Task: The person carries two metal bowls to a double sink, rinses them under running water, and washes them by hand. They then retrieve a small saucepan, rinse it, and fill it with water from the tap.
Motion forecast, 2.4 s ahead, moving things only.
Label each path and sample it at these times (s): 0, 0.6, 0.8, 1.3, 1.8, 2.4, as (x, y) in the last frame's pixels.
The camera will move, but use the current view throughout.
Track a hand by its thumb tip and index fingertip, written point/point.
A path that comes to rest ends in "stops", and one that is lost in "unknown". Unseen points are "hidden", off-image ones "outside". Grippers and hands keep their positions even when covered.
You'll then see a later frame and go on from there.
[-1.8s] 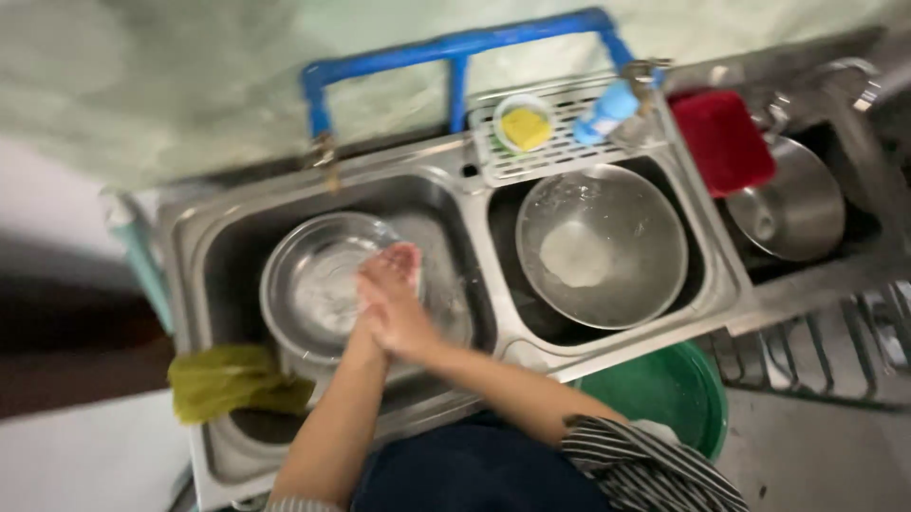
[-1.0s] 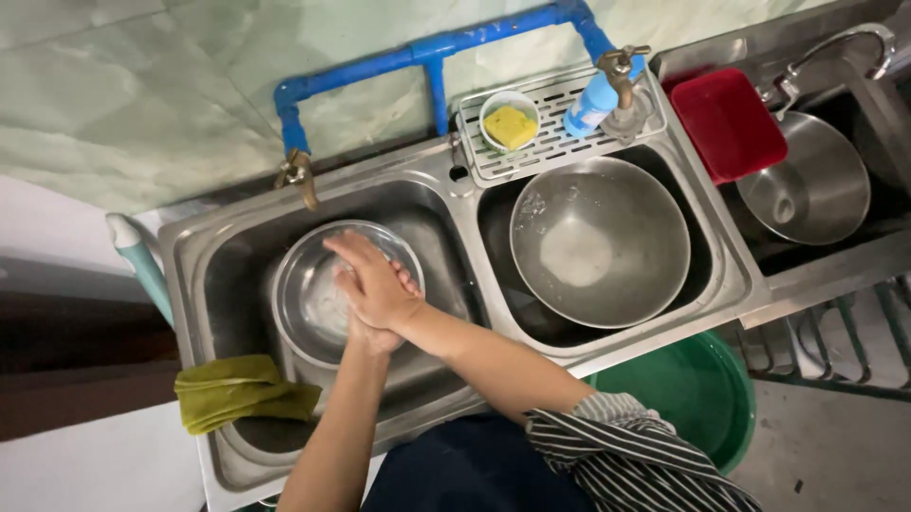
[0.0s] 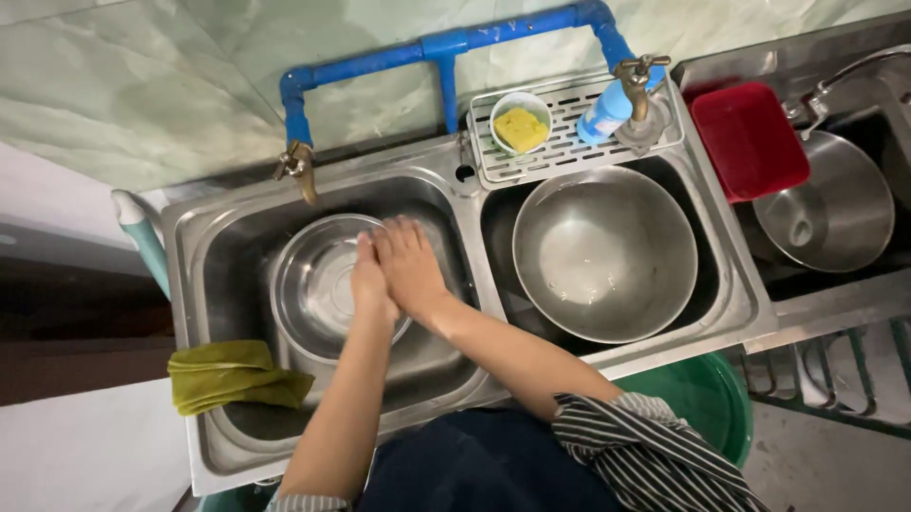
left hand: (376, 240)/(390, 228) (391, 243)/(419, 241) (410, 250)/(434, 247) (397, 275)/(400, 290) (399, 219)/(416, 208) (401, 257)/(419, 271)
right hand: (383, 264)/(378, 232) (345, 276)/(325, 248) (386, 208)/(358, 203) (536, 220)/(538, 211) (414, 230)/(408, 230) (377, 236)/(374, 229)

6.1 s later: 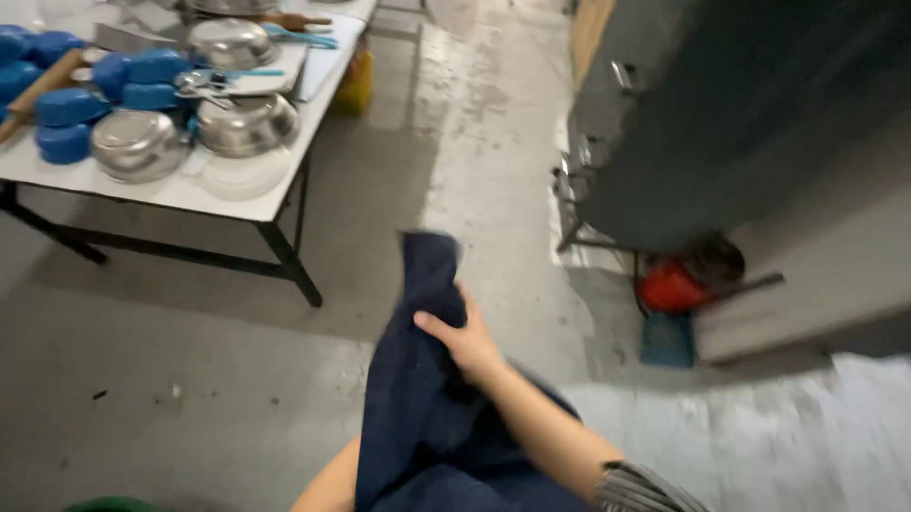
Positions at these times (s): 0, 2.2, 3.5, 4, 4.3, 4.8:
small steel saucepan with black handle: hidden outside outside outside outside (318, 123)
left hand: (447, 458)/(443, 436) (190, 87)/(185, 88) outside outside outside (361, 97)/(354, 119)
right hand: (431, 314)/(442, 290) outside outside outside outside (264, 129)/(276, 167)

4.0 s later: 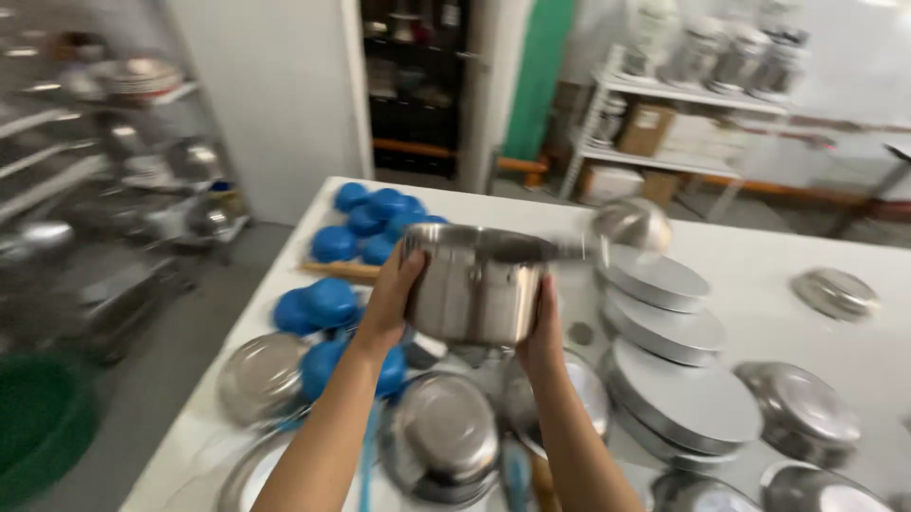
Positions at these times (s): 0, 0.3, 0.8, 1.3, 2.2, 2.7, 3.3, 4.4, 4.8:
small steel saucepan with black handle: (477, 284) (248, 508) outside outside outside outside outside outside outside
left hand: (416, 251)/(432, 235) outside outside outside outside outside outside outside outside
right hand: (561, 277)/(525, 264) (348, 394)/(295, 405) outside outside outside outside unknown

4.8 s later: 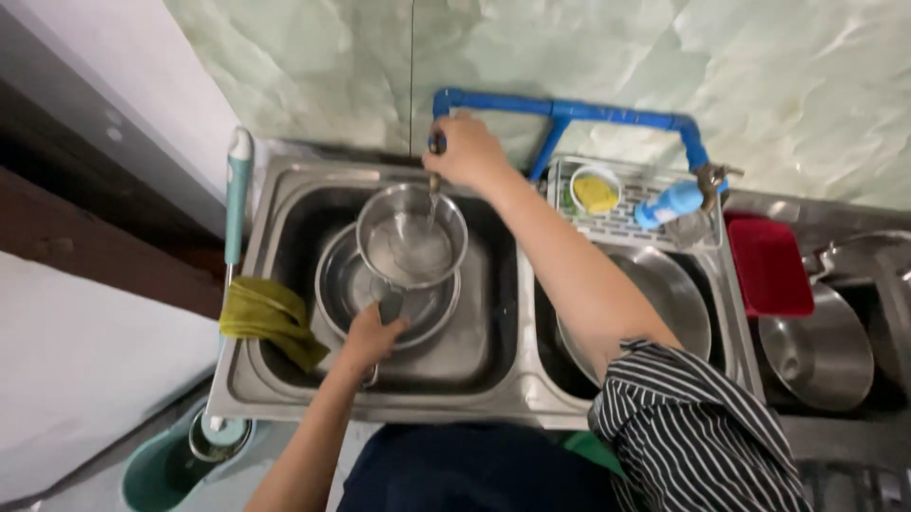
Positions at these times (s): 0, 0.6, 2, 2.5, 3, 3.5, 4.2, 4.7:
small steel saucepan with black handle: (411, 238) (407, 245) (441, 193) (446, 199) (450, 192) (445, 176) stops
left hand: (407, 320)/(397, 316) (398, 330)/(391, 331) (447, 272)/(443, 279) (399, 311)/(400, 313) (373, 383)/(364, 383) (357, 371)/(351, 368) (357, 367)/(351, 366) (426, 313)/(411, 281)
right hand: (429, 160)/(436, 136) (445, 156)/(422, 137) (445, 305)/(424, 319) (446, 291)/(446, 306) (457, 279)/(454, 290) (438, 255)/(433, 265) (430, 248)/(426, 259) (431, 249)/(426, 260)

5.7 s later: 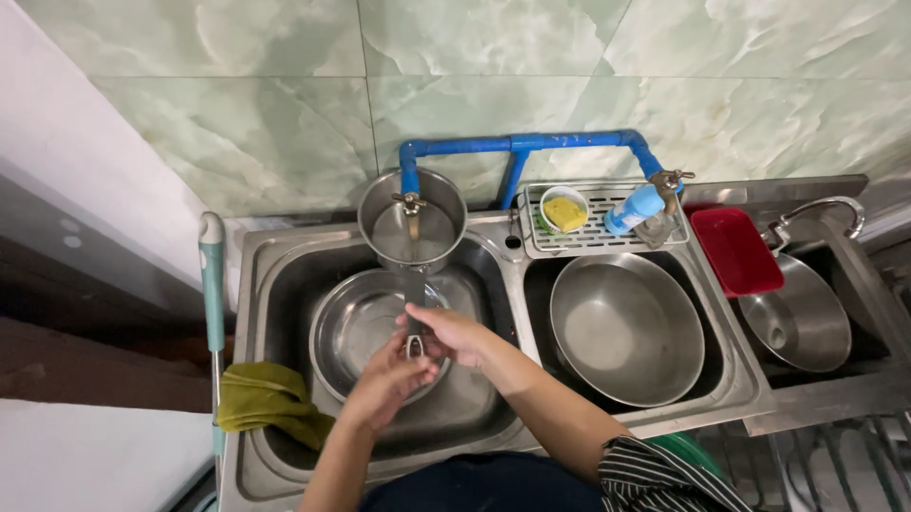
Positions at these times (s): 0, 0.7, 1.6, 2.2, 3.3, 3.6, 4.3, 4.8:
left hand: (422, 358)/(420, 328) (403, 300)/(409, 322) (404, 301)/(417, 317) (404, 304)/(420, 318) stops
right hand: (412, 308)/(398, 324) (365, 228)/(376, 183) (376, 247)/(372, 216) (385, 245)/(379, 226) stops

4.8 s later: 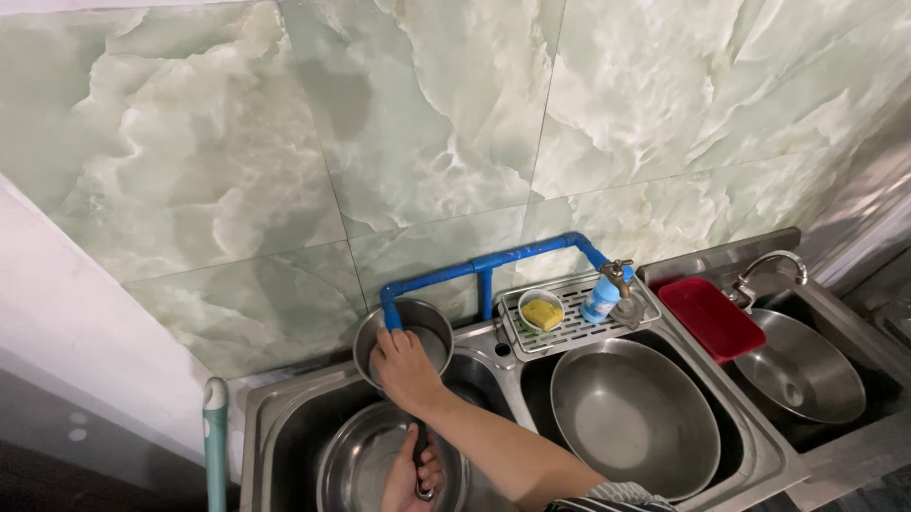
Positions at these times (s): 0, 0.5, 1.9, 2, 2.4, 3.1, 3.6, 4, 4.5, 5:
right hand: (383, 368)/(377, 350) (383, 367)/(376, 351) (381, 370)/(375, 351) (381, 370)/(375, 351) (383, 368)/(376, 350) (382, 368)/(375, 350) (382, 369)/(376, 351) (382, 371)/(374, 350) (381, 373)/(375, 352) (475, 419)/(462, 402)

